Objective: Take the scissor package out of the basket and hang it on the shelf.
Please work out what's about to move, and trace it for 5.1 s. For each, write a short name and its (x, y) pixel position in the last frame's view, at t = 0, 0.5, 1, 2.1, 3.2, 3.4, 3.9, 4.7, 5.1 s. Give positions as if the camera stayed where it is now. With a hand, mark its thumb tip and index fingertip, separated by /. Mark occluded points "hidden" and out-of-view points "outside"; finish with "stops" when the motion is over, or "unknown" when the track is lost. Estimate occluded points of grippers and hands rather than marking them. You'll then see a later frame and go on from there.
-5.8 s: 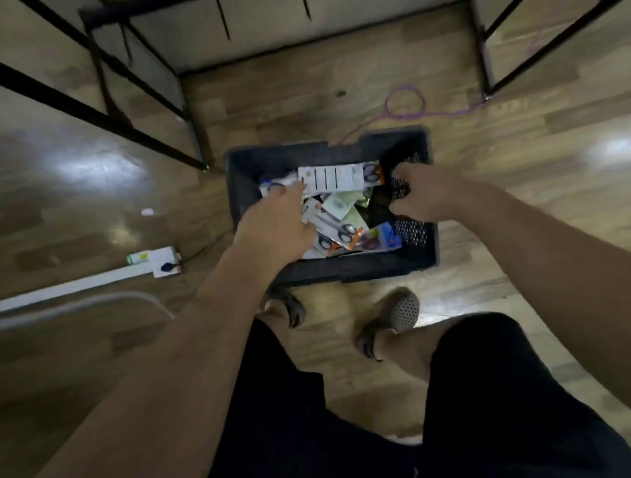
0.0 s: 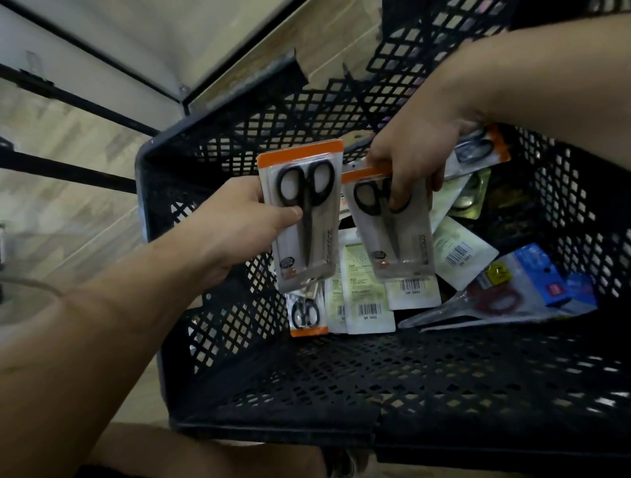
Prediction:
white and orange scissors package: (304, 215) (283, 238) (197, 291) hidden hidden hidden hidden hidden hidden
left hand: (300, 207)/(313, 203) (286, 236)/(296, 236) (234, 285)/(248, 292) unknown

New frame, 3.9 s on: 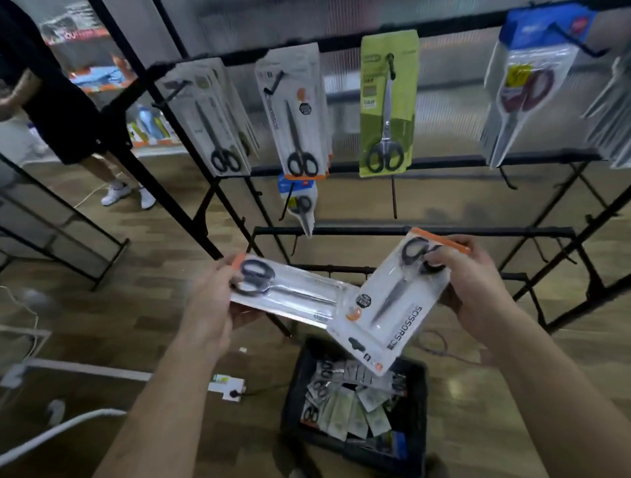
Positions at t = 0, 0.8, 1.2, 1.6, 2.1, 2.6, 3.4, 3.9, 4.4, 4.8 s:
white and orange scissors package: (294, 293) (246, 181) (279, 167) (278, 146) (292, 99) hidden hidden hidden hidden hidden
white and orange scissors package: (396, 299) (338, 194) (346, 198) (310, 188) (290, 171) (298, 132) stops
left hand: (242, 272)/(248, 255) (239, 236)/(241, 221) (267, 214)/(265, 207) (277, 186)/(273, 186) (286, 171)/(292, 181) (250, 174)/(238, 158) (248, 244)/(254, 204) (331, 362)/(326, 294) (340, 409)/(344, 333) (221, 415)/(233, 372)
right hand: (424, 257)/(432, 242) (358, 231)/(356, 222) (360, 259)/(350, 225) (326, 235)/(321, 213) (299, 191)/(299, 182) (296, 157)/(303, 166) (306, 255)/(334, 195) (456, 413)/(487, 319) outside/(492, 397) (282, 471)/(330, 394)

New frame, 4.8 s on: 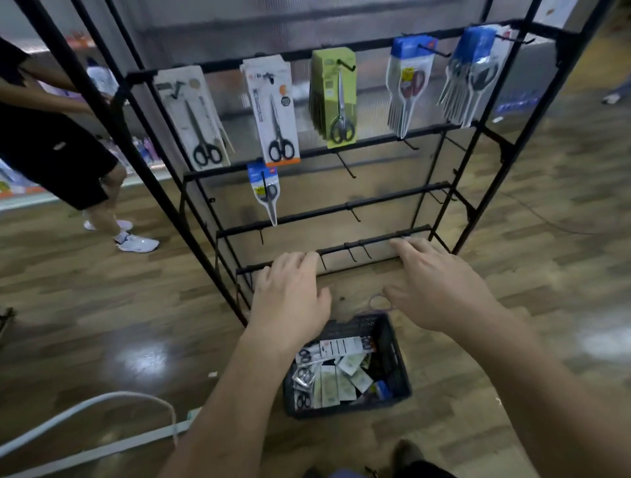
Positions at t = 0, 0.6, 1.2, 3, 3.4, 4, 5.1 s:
white and orange scissors package: (341, 347) (341, 347) (341, 347) (345, 347) (340, 304) (320, 182) (309, 187)
white and orange scissors package: hidden hidden hidden hidden (373, 302) (401, 195) (371, 122)
left hand: (324, 281)/(316, 259) (306, 297)/(297, 269) (359, 299)/(349, 289) (339, 353)/(340, 356) (339, 300)/(339, 301) (318, 155)/(319, 174) (283, 125)/(318, 143)
right hand: (383, 280)/(391, 235) (360, 298)/(365, 258) (396, 298)/(393, 281) unknown

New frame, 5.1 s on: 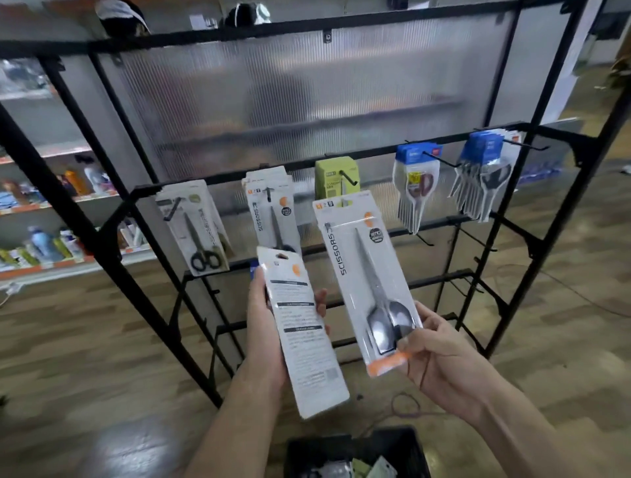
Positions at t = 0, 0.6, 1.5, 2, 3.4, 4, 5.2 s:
white and orange scissors package: (301, 330) (269, 294) (281, 251) (259, 219) hidden hidden hidden
white and orange scissors package: (367, 282) (363, 271) (340, 267) (297, 264) (279, 227) (274, 225) (274, 225)
left hand: (270, 262)/(313, 274) (257, 288)/(232, 270) (270, 235)/(266, 228) (266, 215)/(257, 224) (239, 258)/(236, 251) (327, 260)/(316, 244) (452, 368)/(415, 309)
right hand: (393, 359)/(369, 312) (366, 338)/(352, 305) (359, 292)/(351, 284) (310, 286)/(308, 281) (283, 237)/(294, 249) (360, 254)/(365, 227) (526, 376)/(520, 297)

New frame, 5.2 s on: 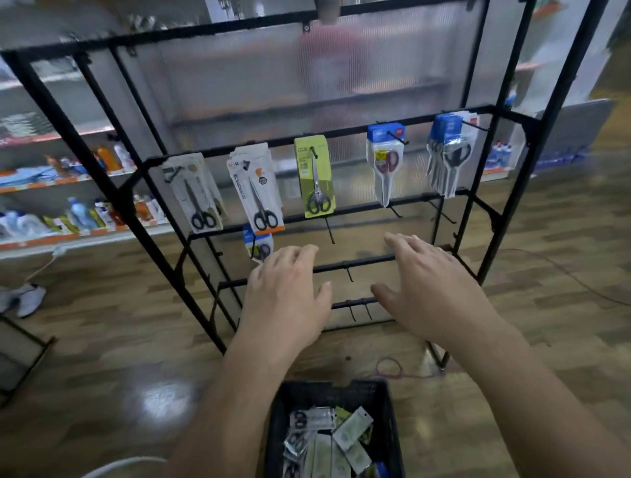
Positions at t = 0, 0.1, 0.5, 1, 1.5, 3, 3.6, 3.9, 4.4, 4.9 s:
white scissors package with brown back label: (296, 445) (296, 445) (296, 445) (296, 445) (296, 445) (305, 439) (314, 426) (298, 332) (243, 224) (248, 207)
green scissors package: (352, 428) (352, 428) (352, 428) (352, 428) (352, 428) (353, 425) (350, 416) (342, 351) (298, 239) (306, 201)
left hand: (328, 272)/(314, 237) (344, 283)/(327, 247) (388, 302)/(370, 265) (347, 312)/(333, 272) (253, 348)/(252, 321) (306, 447)/(295, 429) (311, 427)/(315, 435) (299, 353)/(300, 349) (258, 244)/(262, 246) (257, 233)/(256, 224)
right hand: (371, 277)/(383, 230) (386, 290)/(396, 245) (432, 308)/(440, 254) (386, 320)/(399, 267) (299, 350)/(315, 313) (343, 432)/(349, 434) (350, 423)/(348, 415) (342, 355)/(339, 341) (291, 220)/(276, 249) (303, 200)/(302, 182)

